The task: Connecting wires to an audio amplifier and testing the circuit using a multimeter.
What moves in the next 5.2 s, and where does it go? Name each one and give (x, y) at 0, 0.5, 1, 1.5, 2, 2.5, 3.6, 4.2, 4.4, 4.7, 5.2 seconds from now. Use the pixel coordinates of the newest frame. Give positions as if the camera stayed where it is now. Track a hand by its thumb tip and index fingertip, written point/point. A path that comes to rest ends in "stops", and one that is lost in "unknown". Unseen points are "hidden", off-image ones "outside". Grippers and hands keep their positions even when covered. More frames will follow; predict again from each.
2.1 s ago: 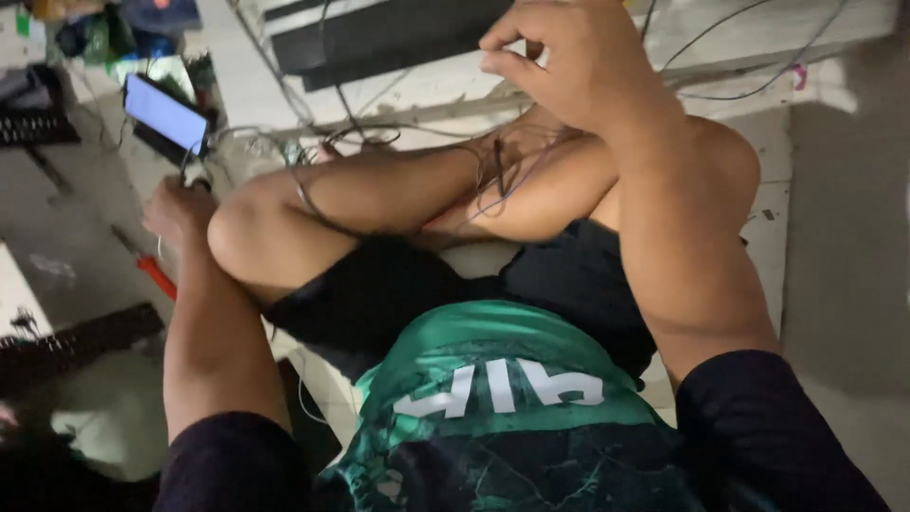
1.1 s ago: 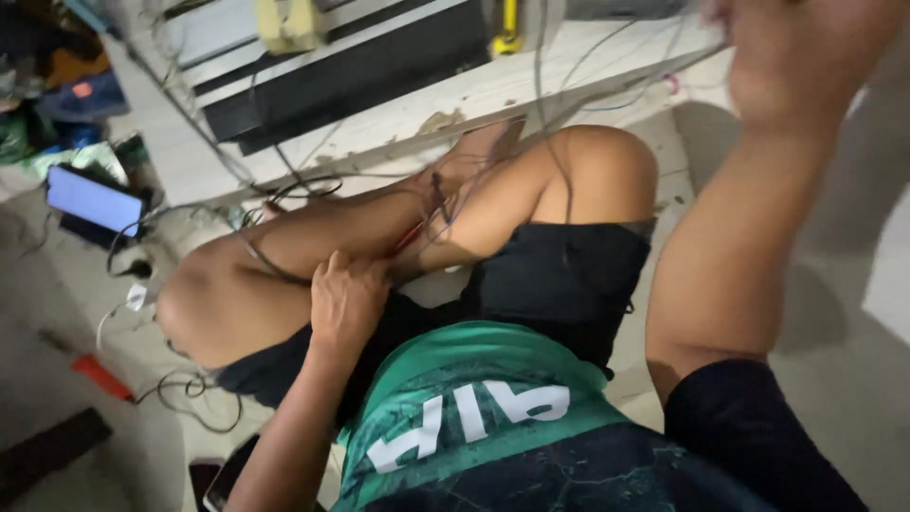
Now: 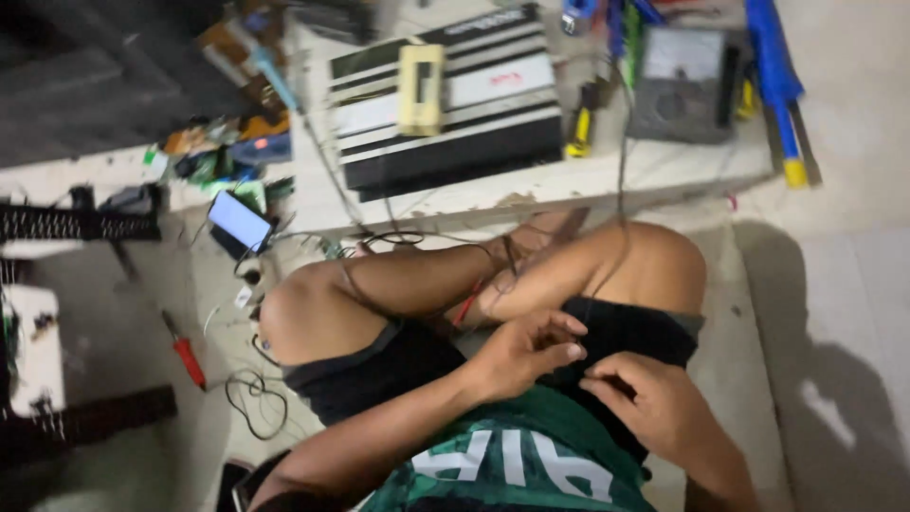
black audio cable with cream plug: (586, 348) (648, 350) (630, 338) (597, 260) (564, 180) (534, 217) (490, 227) (488, 229) stops
left hand: (577, 350)/(583, 334) (506, 281)/(514, 276) (497, 288)/(500, 276) (466, 299)/(480, 282) (308, 226)/(287, 210) (314, 233)/(307, 220) (318, 244)/(315, 234) (322, 245)/(322, 237) stops

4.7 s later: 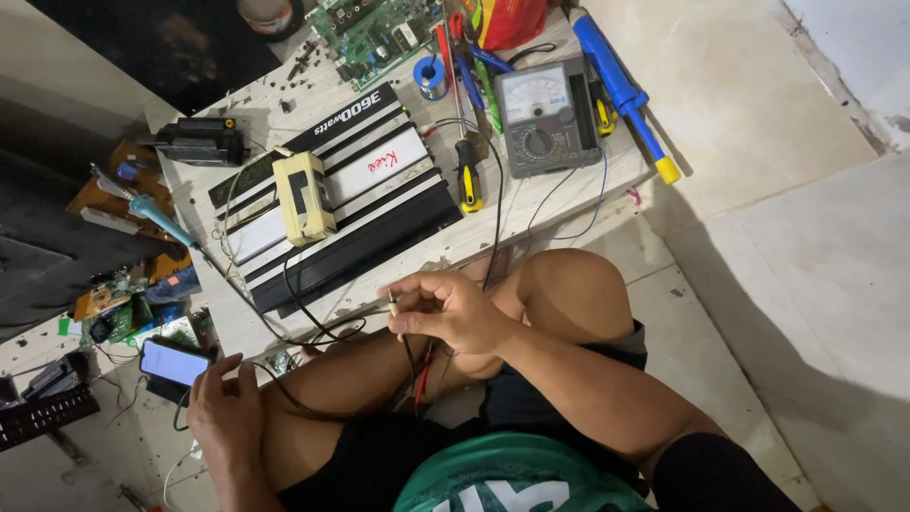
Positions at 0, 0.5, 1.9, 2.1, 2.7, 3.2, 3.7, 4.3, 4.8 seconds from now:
black audio cable with cream plug: (392, 306) (394, 311) (395, 305) (397, 304) (414, 293) (420, 285) (420, 277) (414, 290) (400, 300)
left hand: (245, 368)/(242, 360) (246, 366)/(244, 360) (249, 365)/(247, 360) (249, 365)/(247, 359) (256, 359)/(247, 350) (261, 355)/(252, 348) (265, 358)/(254, 352) (269, 353)/(262, 345) (261, 360)/(258, 350)
right hand: (393, 326)/(379, 298) (393, 330)/(380, 307) (396, 327)/(379, 285) (397, 326)/(380, 275) (416, 305)/(401, 249) (423, 295)/(409, 243) (425, 291)/(410, 250) (414, 301)/(404, 246) (401, 321)/(397, 249)

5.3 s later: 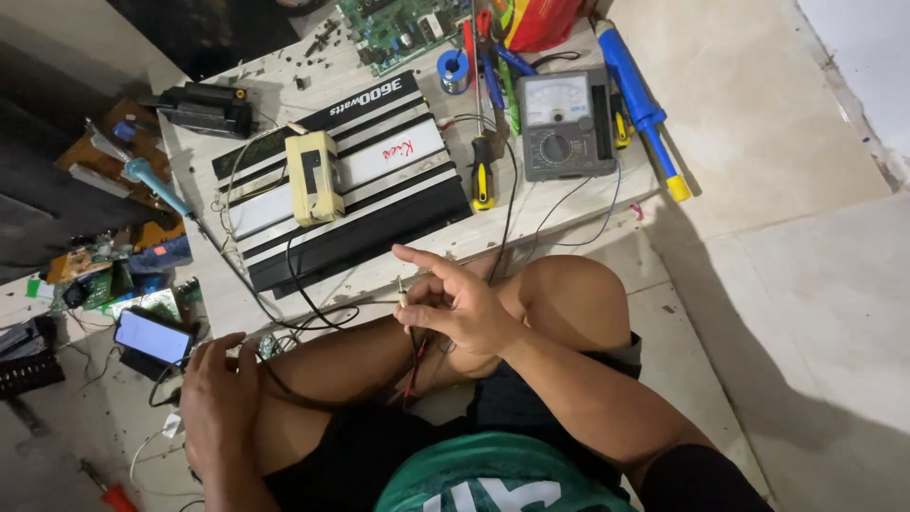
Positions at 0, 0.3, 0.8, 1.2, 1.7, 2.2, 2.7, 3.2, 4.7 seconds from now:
black audio cable with cream plug: (402, 297) (401, 300) (401, 295) (500, 299) (637, 404) (596, 401) (617, 385) (579, 410) (588, 412)
left hand: (249, 344)/(242, 338) (248, 344)/(244, 338) (245, 346)/(242, 334) (222, 351)/(229, 337) (203, 235)/(205, 230) (214, 254)/(217, 246) (220, 250)/(223, 242) (231, 249)/(230, 249) (563, 279)/(538, 204)
right hand: (404, 317)/(396, 251) (402, 317)/(388, 270) (410, 303)/(411, 247) (524, 294)/(526, 244) (658, 399)/(667, 358) (624, 407)/(637, 374) (643, 378)/(659, 336) (607, 406)/(613, 392) (596, 174)/(589, 173)

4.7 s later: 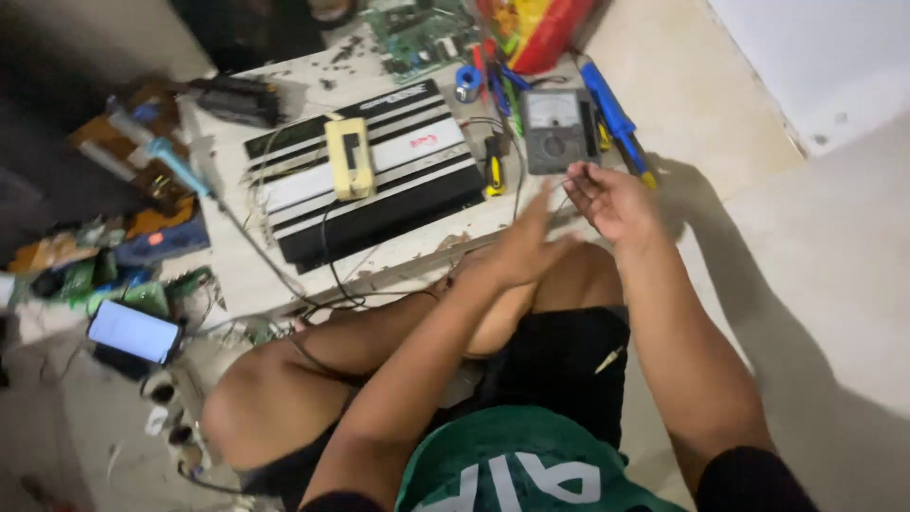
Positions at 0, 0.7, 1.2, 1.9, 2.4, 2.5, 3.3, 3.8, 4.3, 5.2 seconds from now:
red multimeter probe: hidden hidden (431, 355) (439, 338) (445, 327) (446, 325) hidden hidden hidden hidden
left hand: (583, 234)/(555, 179) (391, 353)/(401, 322) (428, 331)/(428, 321) (476, 289)/(473, 272) (384, 295)/(390, 291) (373, 295)/(376, 285) (459, 355)/(467, 363) (377, 374)/(381, 381) (391, 394)/(393, 396) (405, 386)/(408, 377)
right hand: (588, 169)/(583, 167) (592, 175)/(585, 170) (573, 198)/(577, 207) (477, 308)/(481, 301) (542, 293)/(554, 302) (568, 285)/(582, 295) (482, 375)/(449, 312) (530, 269)/(502, 236) (531, 156)/(543, 150) (544, 160)/(534, 160)

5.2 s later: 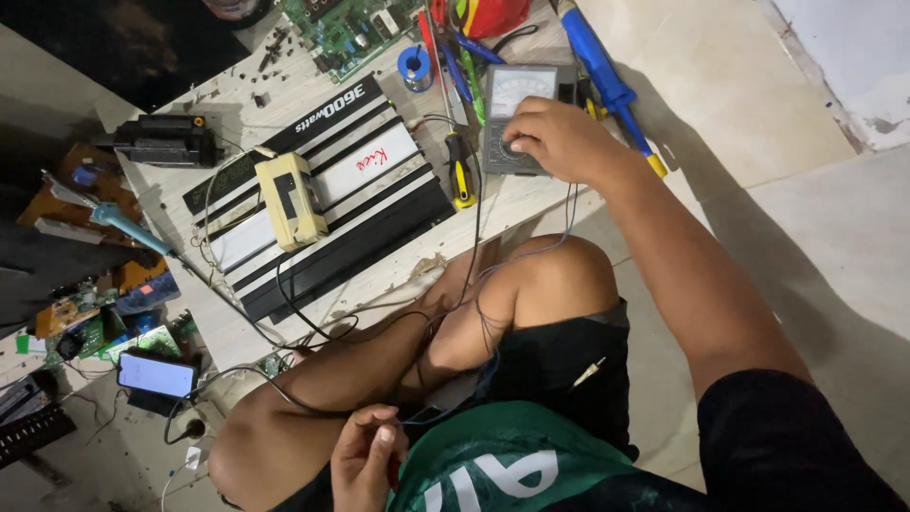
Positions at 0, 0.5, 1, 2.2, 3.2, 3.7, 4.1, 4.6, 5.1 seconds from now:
gray analog multimeter: (528, 118) (531, 117) (526, 120) (358, 159) stops
black multimeter probe: hidden hidden hidden hidden (126, 362) (159, 343) (178, 332) (178, 330) (203, 307)
left hand: (387, 427)/(391, 414) (375, 422)/(380, 417) (358, 422)/(365, 415) (268, 487)/(284, 465) (122, 363)/(122, 348) (158, 338)/(151, 332) (179, 320)/(176, 314) (173, 317)/(165, 310) (209, 290)/(186, 282)
right hand: (517, 142)/(507, 141) (523, 139)/(508, 143) (565, 143)/(568, 164) (400, 155)/(412, 134) (173, 281)/(175, 251) (180, 280)/(189, 277) (185, 280)/(191, 276) (190, 281)/(207, 271) (185, 292)/(195, 282)

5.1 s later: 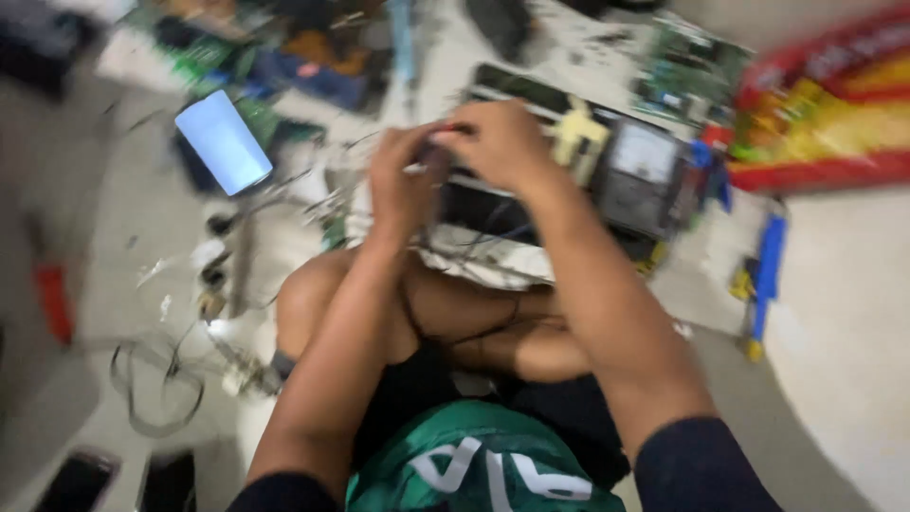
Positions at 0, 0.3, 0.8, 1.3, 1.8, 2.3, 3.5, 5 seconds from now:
black audio cable with cream plug: (702, 480) (702, 480) (702, 480) (702, 480) (694, 475) (725, 465) (712, 222) (705, 214)
red multimeter probe: (452, 129) (437, 134) (435, 139) (432, 137) stops
left hand: (442, 147)/(439, 125) (433, 143)/(426, 137) (433, 138)/(421, 133) unknown
right hand: (441, 134)/(445, 132) (437, 142)/(444, 142) (542, 205)/(558, 170) (662, 497)/(674, 487) (637, 454)/(658, 445) (657, 446)/(685, 431) (598, 226)/(644, 170) (601, 230)/(650, 184)

